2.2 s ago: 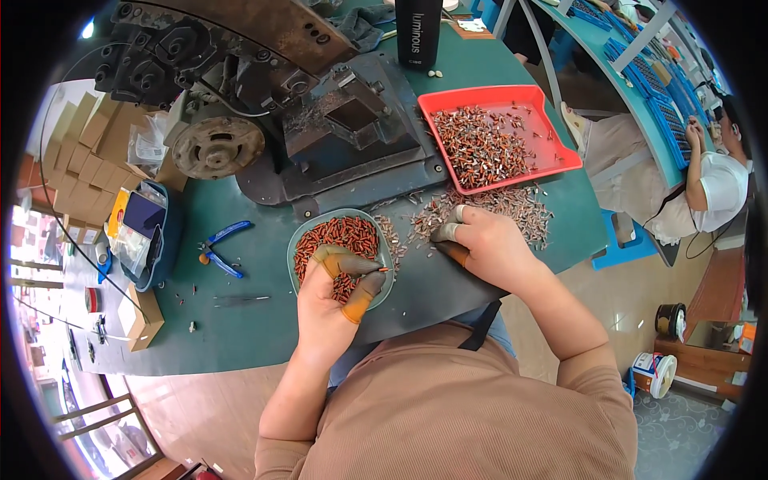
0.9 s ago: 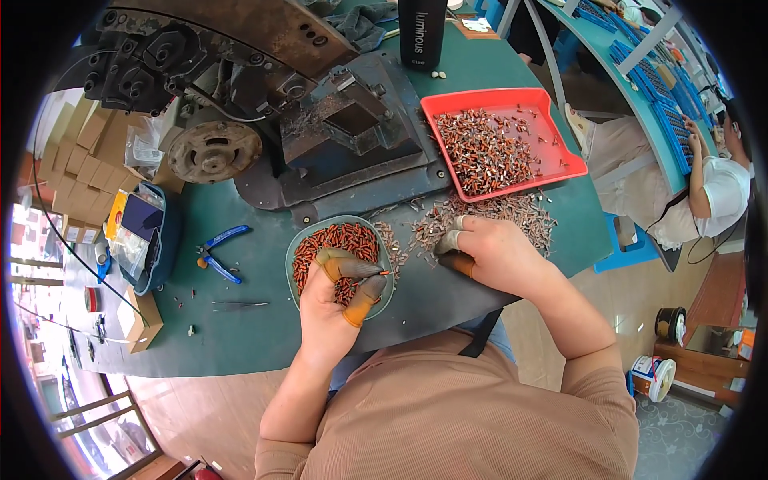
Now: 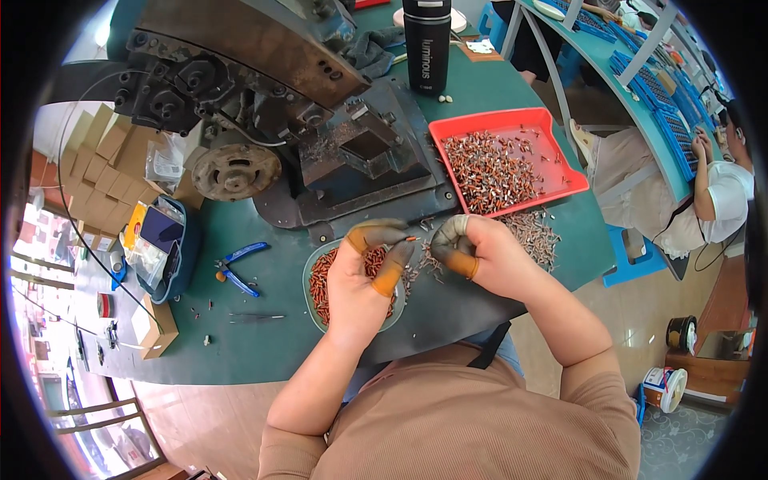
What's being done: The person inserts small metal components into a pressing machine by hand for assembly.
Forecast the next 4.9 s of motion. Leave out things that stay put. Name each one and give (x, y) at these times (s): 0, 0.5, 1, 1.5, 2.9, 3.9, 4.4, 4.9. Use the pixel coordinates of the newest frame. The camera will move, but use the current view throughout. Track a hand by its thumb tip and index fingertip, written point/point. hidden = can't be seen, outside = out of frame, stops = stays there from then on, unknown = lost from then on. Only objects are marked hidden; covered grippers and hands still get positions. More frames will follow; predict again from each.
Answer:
small copper coil: (412, 239) (407, 225) (356, 164) (362, 117) hidden hidden hidden hidden
small metal terminal: (426, 246) (415, 210) (401, 169) (368, 113) hidden hidden hidden hidden
left hand: (408, 255)/(399, 238) (400, 234)/(392, 225) (352, 178)/(342, 175) (355, 145)/(351, 136) (363, 274)/(350, 249) (357, 284)/(353, 265) (383, 288)/(374, 276) (381, 289)/(369, 277)
right hand: (441, 259)/(441, 250) (413, 247)/(415, 242) (412, 179)/(415, 180) (373, 120)/(377, 121) (492, 178)/(501, 173) (370, 269)/(371, 269) (446, 266)/(438, 254) (469, 290)/(459, 278)

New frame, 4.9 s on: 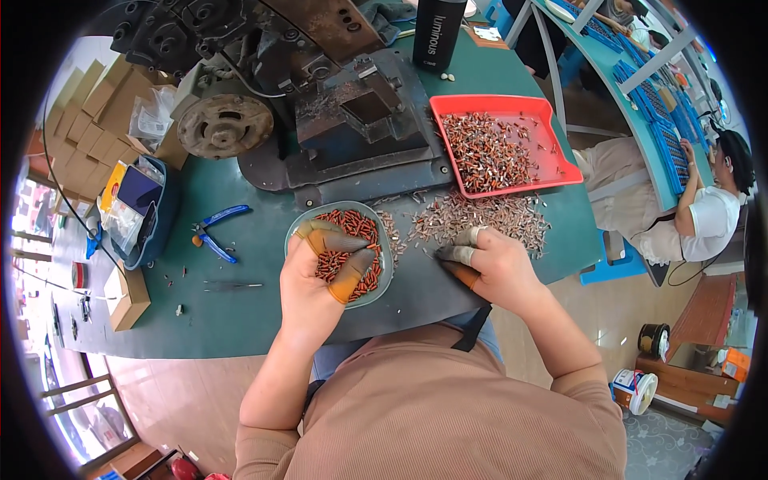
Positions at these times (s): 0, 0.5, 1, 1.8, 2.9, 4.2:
small copper coil: (373, 246) (379, 242) (365, 127) (369, 78) hidden hidden
left hand: (369, 259)/(358, 245) (372, 253)/(363, 240) (355, 142)/(349, 131) (363, 102)/(356, 95) (359, 239)/(348, 210) (366, 241)/(361, 225)
right hand: (456, 268)/(447, 255) (465, 321)/(458, 310) (397, 84)/(396, 81) (383, 81)/(386, 77) (497, 142)/(503, 125) (379, 216)/(379, 227)

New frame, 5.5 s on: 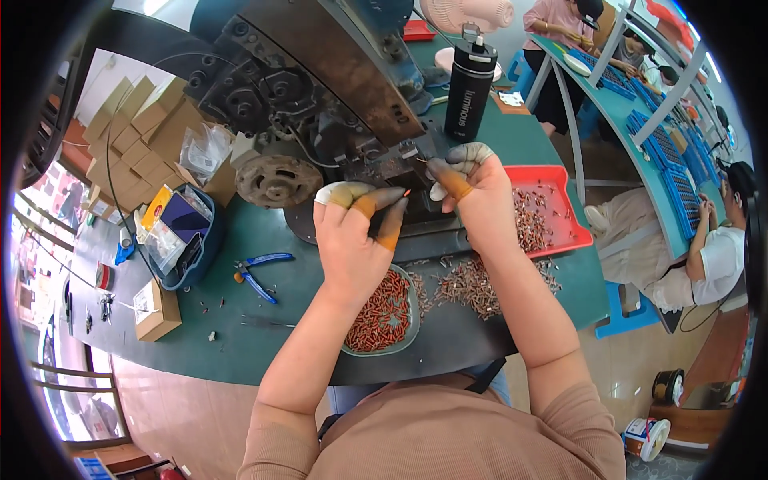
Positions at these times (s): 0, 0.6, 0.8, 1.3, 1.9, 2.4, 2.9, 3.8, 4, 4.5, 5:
small copper coil: (407, 192) (408, 153) (408, 153) (408, 153) (407, 152) (430, 192) hidden hidden hidden hidden hidden
small metal terminal: (422, 160) (412, 148) (412, 147) (412, 148) (411, 148) hidden hidden hidden hidden hidden hidden
left hand: (397, 211)/(394, 198) (400, 178)/(395, 171) (400, 179)/(395, 172) (403, 179)/(396, 172) (398, 172)/(391, 164) (393, 229)/(387, 210) (388, 299)/(378, 278) (396, 289)/(390, 280) (380, 289)/(375, 281) (379, 285)/(372, 277) (368, 289)/(365, 285)
right hand: (431, 169)/(446, 162) (416, 155)/(439, 143) (415, 153)/(440, 144) (417, 155)/(440, 140) (415, 168)/(423, 159) (443, 202)/(446, 192) (680, 341)/(649, 372) (679, 378)/(663, 389) (674, 377)/(657, 379) (654, 395)/(642, 385) (394, 294)/(391, 280)

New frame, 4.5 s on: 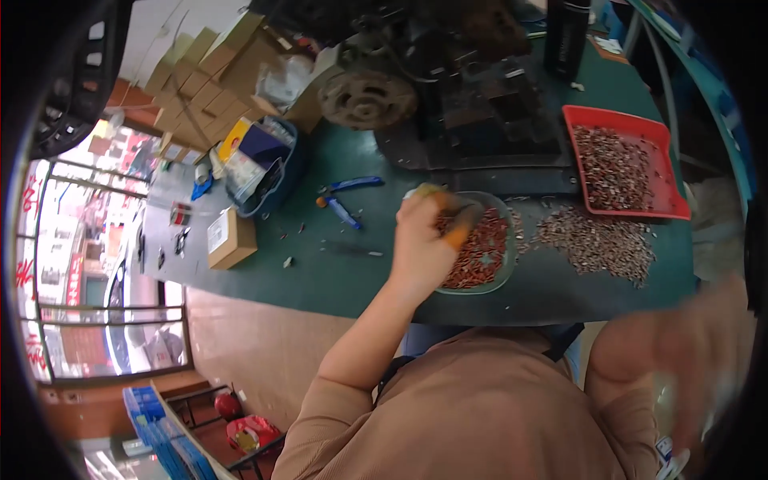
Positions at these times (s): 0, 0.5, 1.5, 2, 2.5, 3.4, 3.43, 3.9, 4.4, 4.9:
small copper coil: hidden (473, 216) (497, 231) (496, 236) (502, 140) (509, 78) (509, 78) (508, 76) (501, 72) hidden
small metal terminal: hidden hidden hidden hidden (527, 97) (514, 73) (514, 73) (513, 74) (504, 69) hidden
left hand: (472, 219)/(465, 209) (461, 221)/(458, 217) (486, 239)/(478, 228) (484, 244)/(477, 233) (488, 151)/(485, 140) (499, 108)/(496, 96) (499, 107)/(496, 96) (500, 102)/(492, 94) (489, 105)/(484, 94) (478, 231)/(470, 212)

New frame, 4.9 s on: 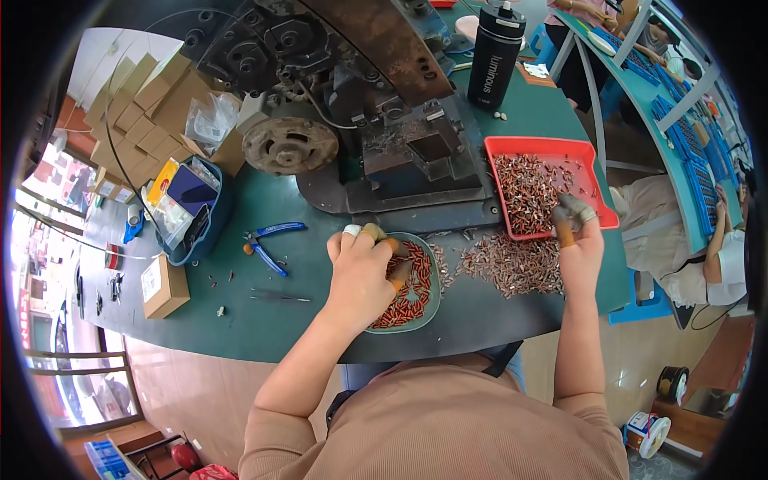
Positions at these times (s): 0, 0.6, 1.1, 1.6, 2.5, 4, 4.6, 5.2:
small copper coil: hidden hidden (447, 265) (428, 276) (422, 281) (435, 116) stops
left hand: (406, 267)/(397, 249) (403, 285)/(405, 270) (432, 277)/(427, 262) (421, 286)/(412, 276) (415, 292)/(405, 281) (426, 137)/(420, 133) stops
right hand: (559, 211)/(568, 196) (419, 277)/(412, 278) (463, 266)/(465, 263) (489, 291)/(485, 278) (482, 329)/(480, 309) (449, 127)/(453, 116) (447, 123)/(451, 112) (441, 125)/(444, 119)

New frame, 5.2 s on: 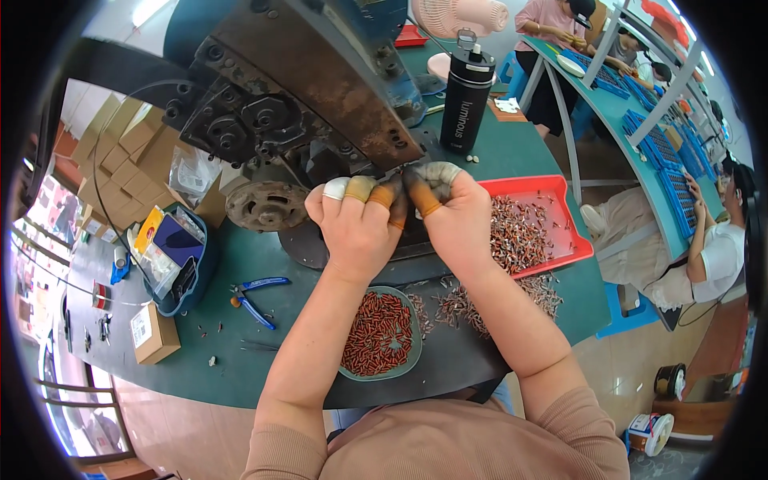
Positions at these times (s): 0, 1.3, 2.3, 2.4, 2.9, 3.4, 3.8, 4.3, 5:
left hand: (396, 196)/(388, 191) (374, 325)/(376, 313) (374, 325)/(376, 313) (372, 324)/(374, 312) (361, 319)/(363, 308) stops
right hand: (410, 179)/(412, 173) (470, 283)/(467, 278) (472, 286)/(472, 282) (470, 287)/(472, 284) (476, 294)/(476, 279) (473, 302)/(476, 286) (482, 287)/(472, 274) (471, 298)/(468, 286) (462, 304)/(463, 293)

